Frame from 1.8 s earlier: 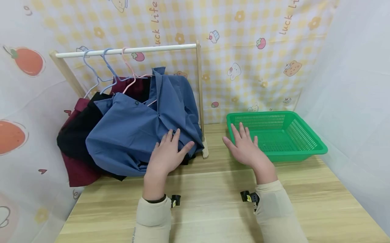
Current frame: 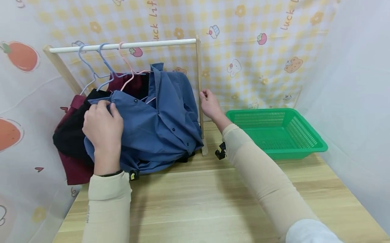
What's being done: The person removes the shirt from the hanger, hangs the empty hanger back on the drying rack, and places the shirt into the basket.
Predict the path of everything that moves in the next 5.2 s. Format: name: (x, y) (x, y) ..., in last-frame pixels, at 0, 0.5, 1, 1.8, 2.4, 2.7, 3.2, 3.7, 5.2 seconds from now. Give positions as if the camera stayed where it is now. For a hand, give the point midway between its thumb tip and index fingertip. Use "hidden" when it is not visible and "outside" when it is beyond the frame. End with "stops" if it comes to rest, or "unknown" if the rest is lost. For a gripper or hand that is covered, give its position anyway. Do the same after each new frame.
blue button-up shirt: (151, 125) (147, 120) (140, 114) (129, 137) (138, 144) (148, 148) (171, 159) (191, 165) (193, 169)
pink plastic hanger: (133, 76) (130, 73) (122, 63) (116, 84) (135, 96) (148, 105) (174, 117) (198, 123) (198, 125)
left hand: (105, 102) (100, 98) (81, 90) (57, 109) (73, 109) (90, 116) (120, 124) (134, 135) (133, 145)
right hand: (198, 91) (198, 93) (198, 93) (201, 86) (192, 101) (206, 118) (232, 134) (258, 141) (261, 142)

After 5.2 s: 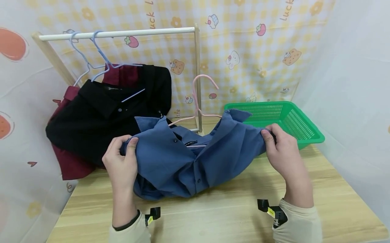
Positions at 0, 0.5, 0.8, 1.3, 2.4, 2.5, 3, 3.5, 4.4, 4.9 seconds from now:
blue button-up shirt: (194, 162) (196, 164) (196, 165) (192, 161) (198, 165) (199, 164) (196, 163) (198, 168) (201, 171) (202, 170)
pink plastic hanger: (198, 118) (213, 123) (214, 123) (211, 122) (228, 124) (230, 125) (243, 121) (230, 122) (207, 132) (199, 131)
left hand: (131, 139) (143, 139) (142, 140) (129, 140) (131, 139) (131, 138) (126, 144) (119, 145) (147, 144) (136, 144)
right hand: (261, 134) (245, 133) (244, 131) (251, 130) (237, 133) (240, 134) (253, 123) (240, 122) (215, 129) (220, 129)

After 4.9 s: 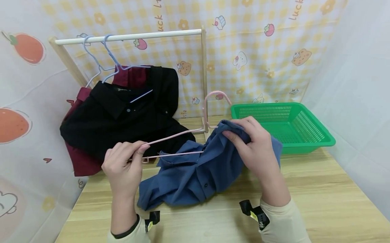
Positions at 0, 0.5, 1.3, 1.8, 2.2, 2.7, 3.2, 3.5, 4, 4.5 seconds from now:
blue button-up shirt: (206, 171) (206, 168) (206, 166) (185, 173) (185, 180) stops
pink plastic hanger: (204, 132) (168, 125) (123, 115) (113, 112) (119, 114) (135, 107) (139, 83) (140, 70) (149, 65) (149, 65)
left hand: (143, 144) (108, 144) (62, 151) (59, 152) (66, 152) (85, 143) (85, 110) (89, 91) (105, 87) (104, 87)
right hand: (225, 130) (235, 126) (239, 113) (179, 135) (195, 159) (196, 181) (199, 179) (199, 179) (199, 179) (197, 171)

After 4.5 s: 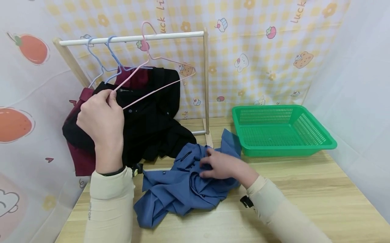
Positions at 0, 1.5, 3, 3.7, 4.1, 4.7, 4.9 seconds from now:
blue button-up shirt: (186, 182) (186, 182) (198, 176) (208, 168) (210, 177) (215, 185) (215, 187)
pink plastic hanger: (151, 66) (157, 73) stops
left hand: (107, 88) (117, 97) (174, 164) (196, 171) (199, 186) (201, 176) (201, 179)
right hand: (198, 172) (206, 83) (202, 157) (197, 170) (203, 170) (204, 175) (203, 172)

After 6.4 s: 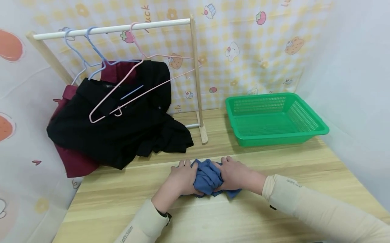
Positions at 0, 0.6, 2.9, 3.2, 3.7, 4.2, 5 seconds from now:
blue button-up shirt: (208, 178) (215, 167) (267, 121) (260, 123) stops
left hand: (198, 180) (204, 170) (253, 125) (245, 121) (216, 107) (143, 79) (77, 89)
right hand: (210, 178) (228, 162) (268, 124) (267, 117) (242, 108) (201, 80) (195, 79)

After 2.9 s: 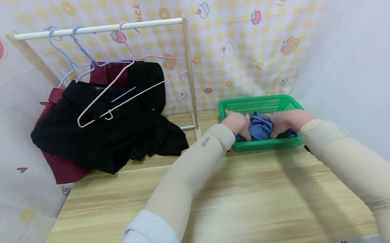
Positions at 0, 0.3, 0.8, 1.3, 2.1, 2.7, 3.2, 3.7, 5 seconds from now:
blue button-up shirt: (261, 128) (251, 132) stops
black collared shirt: (106, 121) (106, 121) (106, 121) (106, 121) (111, 122) (107, 118) (105, 135) (114, 146) (118, 160)
blue plastic hanger: (95, 66) (95, 66) (95, 66) (95, 66) (98, 66) (80, 59) (83, 86) (89, 120) (111, 144)
left hand: (249, 127) (241, 122) (210, 109) (133, 80) (63, 92) (43, 90) (44, 119) (55, 155) (61, 175)
right hand: (264, 125) (263, 118) (237, 110) (195, 81) (189, 80) (188, 82) (188, 82) (188, 82) (166, 122)

